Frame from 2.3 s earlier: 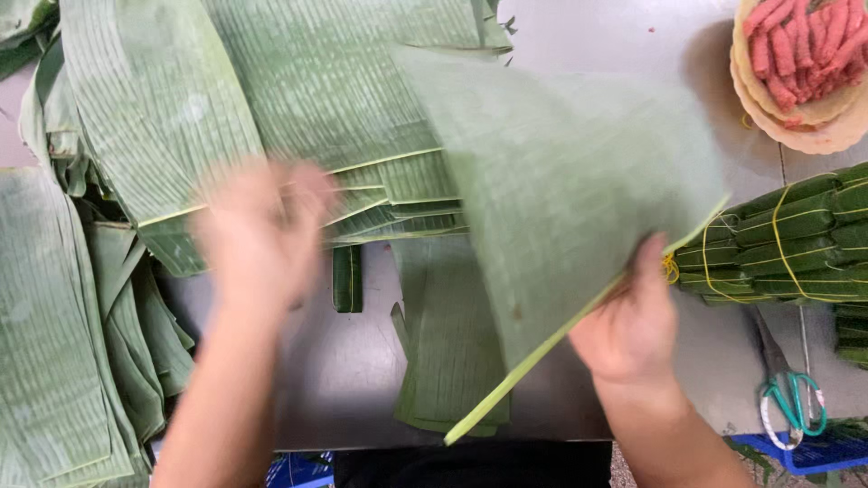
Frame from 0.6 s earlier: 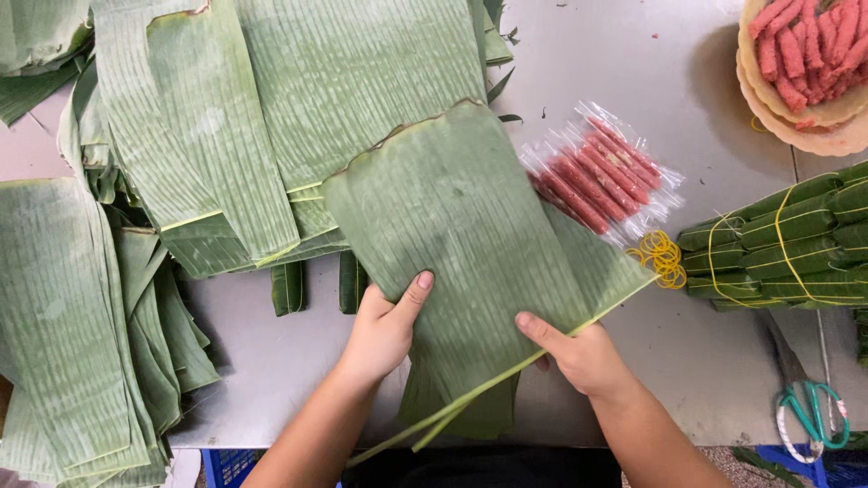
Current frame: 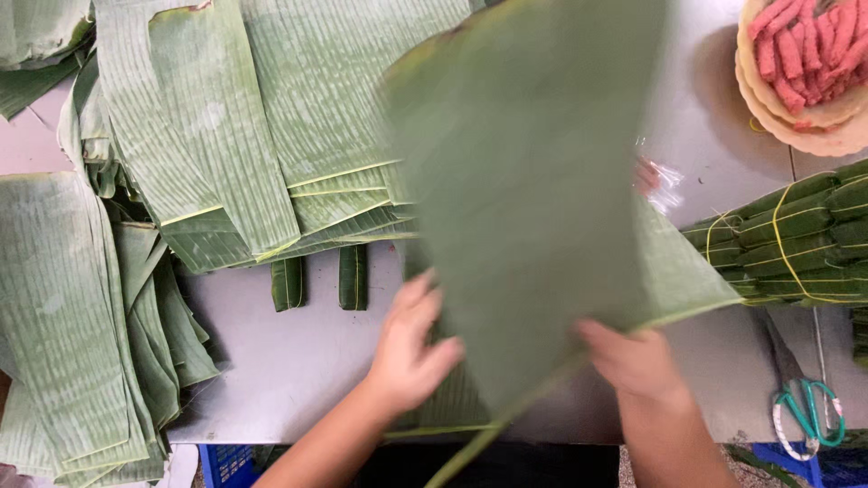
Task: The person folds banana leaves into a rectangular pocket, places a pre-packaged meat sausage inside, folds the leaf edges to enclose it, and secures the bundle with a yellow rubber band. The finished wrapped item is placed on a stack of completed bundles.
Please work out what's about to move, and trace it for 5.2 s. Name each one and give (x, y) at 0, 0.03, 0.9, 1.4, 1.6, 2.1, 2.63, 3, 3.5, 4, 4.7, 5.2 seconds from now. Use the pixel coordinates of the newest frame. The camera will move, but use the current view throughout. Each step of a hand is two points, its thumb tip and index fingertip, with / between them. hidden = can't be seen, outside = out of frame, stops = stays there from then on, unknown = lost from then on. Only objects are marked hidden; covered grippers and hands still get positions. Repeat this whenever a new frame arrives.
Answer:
banana leaf wrapper bundle: (522, 203) (488, 217) (361, 220) (269, 219) (356, 229) (191, 242) (37, 348) (78, 479) (398, 307) (468, 360) (498, 342) (490, 331)
banana leaf piece with yellow rib: (441, 404) (448, 404) (491, 319) (491, 319) (491, 319) (491, 319) (491, 319) (491, 319) (480, 311) (502, 245) stops
plastic-wrapped sausage: (556, 198) (556, 198) (556, 198) (556, 198) (556, 198) (556, 198) (556, 198) (556, 198) (556, 198) (556, 198) (556, 198) (510, 289)
left hand: (468, 345)/(436, 271) (446, 334)/(443, 274) (446, 297)/(448, 262) (323, 229)/(346, 213) (448, 319)/(472, 255) (281, 261)/(319, 248) outside/(25, 321) (165, 345)/(171, 348) (406, 324)/(411, 318) (421, 292)/(469, 297) (487, 347)/(498, 326) (485, 385)/(476, 331)
right hand: (569, 319)/(563, 288) (558, 318)/(552, 291) (470, 347)/(457, 308) (605, 323)/(583, 297) (503, 327)/(508, 318) (552, 326)/(544, 346) (719, 214)/(713, 220) (491, 342)/(479, 321) (498, 306)/(500, 263) (481, 405)/(451, 365) (559, 240)/(570, 237) (538, 314)/(530, 307)

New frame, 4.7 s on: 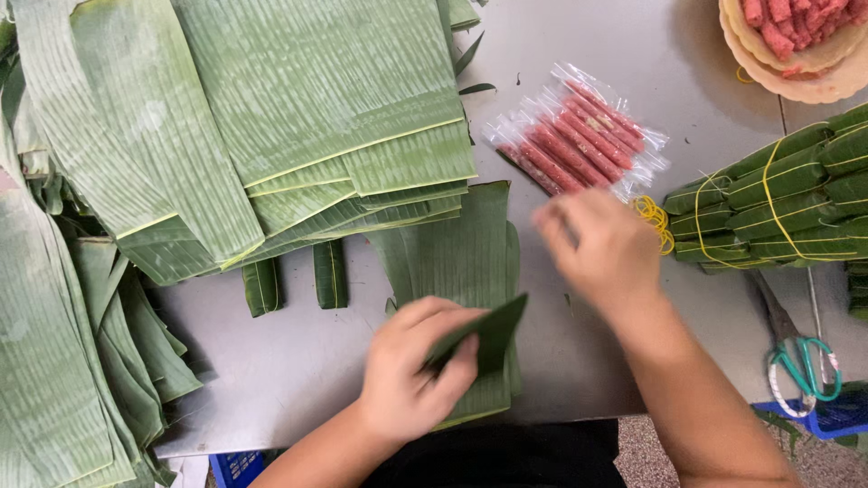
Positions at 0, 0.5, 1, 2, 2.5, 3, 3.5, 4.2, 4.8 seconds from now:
banana leaf wrapper bundle: (481, 336) (477, 321) (468, 306) (468, 320) (456, 304) (457, 342) (466, 336) (471, 312) (463, 297)
plastic-wrapped sausage: (532, 172) (493, 278) (465, 336) hidden hidden hidden hidden hidden hidden
left hand: (469, 343)/(479, 320) (475, 378)/(463, 323) (434, 337)/(415, 346) (459, 356)/(466, 333) (458, 384)/(471, 368) (463, 422)/(457, 397) (466, 323)/(461, 307) (459, 333)/(458, 312) (449, 309)/(451, 285)
right hand: (541, 221)/(552, 217) (525, 300)/(517, 293) (499, 341)/(516, 353) (478, 355)/(476, 325) (489, 325)/(474, 298) (491, 413)/(479, 348) (482, 370)/(477, 336) (484, 332)/(481, 303) (480, 305)/(474, 278)

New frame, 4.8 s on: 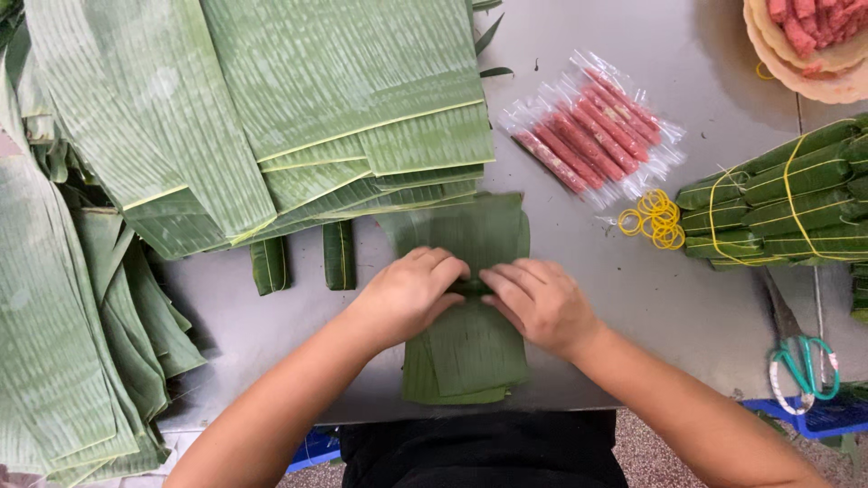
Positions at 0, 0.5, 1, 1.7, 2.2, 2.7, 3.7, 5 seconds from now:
banana leaf wrapper bundle: (472, 286) (473, 271) (477, 288) (501, 350) (495, 338) (506, 357) (528, 394) (509, 367)
left hand: (457, 297)/(461, 273) (463, 291)/(461, 267) (477, 309)/(463, 265) (494, 380)/(490, 277) (505, 375)/(503, 301) (475, 364)/(543, 347) (503, 442)/(532, 326) (499, 422)/(509, 296)
right hand: (489, 294)/(485, 267) (490, 296)/(481, 270) (492, 308)/(490, 263) (510, 403)/(519, 316) (503, 400)/(494, 333) (492, 374)/(492, 350) (538, 343)/(522, 335) (557, 275)/(546, 296)

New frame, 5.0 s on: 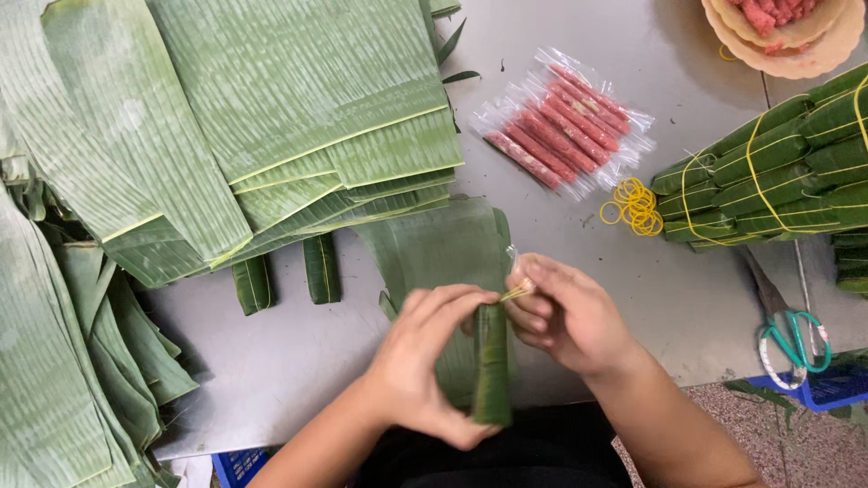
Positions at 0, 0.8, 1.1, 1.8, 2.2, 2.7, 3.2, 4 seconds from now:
banana leaf wrapper bundle: (491, 363) (382, 278) (455, 359) (465, 388) (455, 316) (449, 300) (509, 323) (546, 336)
yellow rubber band: (513, 293) (434, 343) (494, 296) (498, 382) (453, 316) (447, 300) (508, 317) (547, 331)
teal-handled scissors: (781, 317) (781, 317) (781, 317) (781, 317) (781, 317) (781, 317) (740, 356) (641, 381)
left hand: (485, 419)/(484, 293) (399, 323)/(409, 244) (495, 386)/(408, 319) (456, 461)/(479, 326) (467, 373)/(436, 254) (457, 357)/(436, 241) (517, 319)/(515, 273) (566, 360)/(543, 307)
right hand: (530, 269)/(522, 290) (496, 430)/(500, 417) (498, 312)/(473, 262) (515, 322)/(487, 324) (493, 381)/(491, 356) (733, 355)/(750, 336) (711, 386)/(737, 366) (592, 410)/(636, 414)

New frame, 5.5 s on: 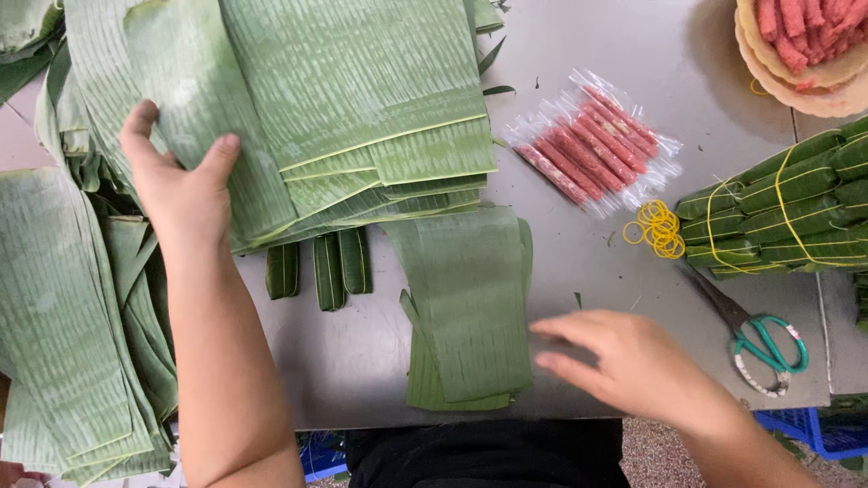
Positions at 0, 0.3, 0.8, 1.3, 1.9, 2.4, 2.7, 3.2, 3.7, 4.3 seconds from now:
long banana leaf strip: (210, 115) (502, 216) (518, 251) (450, 230) (302, 277) (263, 264) (275, 256) (82, 236) (116, 74) (264, 235)
large banana leaf sheet: (346, 75) (346, 75) (346, 75) (346, 75) (274, 71) (319, 101) (321, 95) (332, 94) (346, 66) (337, 92)
wide banana leaf piece: hidden hidden hidden hidden hidden hidden hidden (285, 77) (253, 75) (437, 202)
left hand: (238, 133)/(137, 84) (458, 313)/(416, 226) (395, 372)/(420, 366) (423, 330)/(411, 310) (330, 300)/(351, 273) (252, 282)/(274, 229) (277, 258)/(295, 233) (134, 255)/(123, 223) (101, 95)/(88, 92) (307, 269)/(343, 253)
right hand: (549, 363)/(538, 323) (491, 249)/(467, 240) (512, 212)/(512, 195) (425, 277)/(418, 254) (347, 125)/(339, 115) (481, 157)/(479, 138) (446, 193)/(414, 145) (395, 113)/(371, 77) (346, 143)/(342, 115) (431, 227)/(412, 206)

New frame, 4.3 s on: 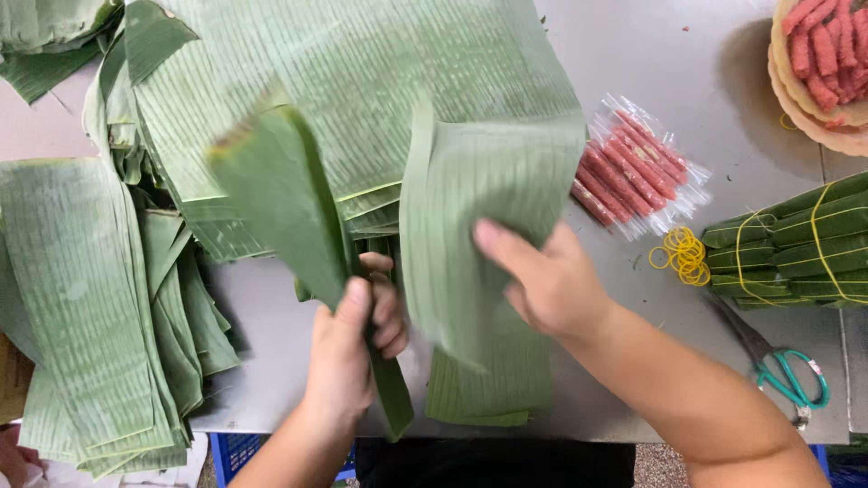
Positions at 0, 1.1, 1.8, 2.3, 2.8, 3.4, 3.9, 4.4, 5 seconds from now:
long banana leaf strip: (312, 237) (518, 269) (489, 342) (505, 320) (500, 310) (502, 301) (500, 304) (498, 292) (488, 279)
plastic-wrapped sausage: (591, 203) (591, 203) (591, 203) (592, 224) (494, 343) (503, 330) hidden hidden hidden
wide banana leaf piece: (481, 217) (524, 249) hidden hidden hidden hidden hidden hidden hidden
left hand: (351, 273)/(386, 260) (503, 322)/(514, 301) (461, 292)/(481, 297) (514, 424)/(510, 347) (470, 343)/(474, 341) (482, 365)/(475, 334) (486, 342)/(492, 316) (485, 320)/(491, 303) (477, 410)/(497, 379)
right hand: (476, 240)/(454, 218) (517, 306)/(525, 261) (543, 301)/(545, 275) (595, 237)/(608, 238) (533, 361)/(521, 357) (519, 355)/(521, 335) (514, 341)/(511, 313) (513, 317)/(506, 292) (505, 297)/(501, 264)

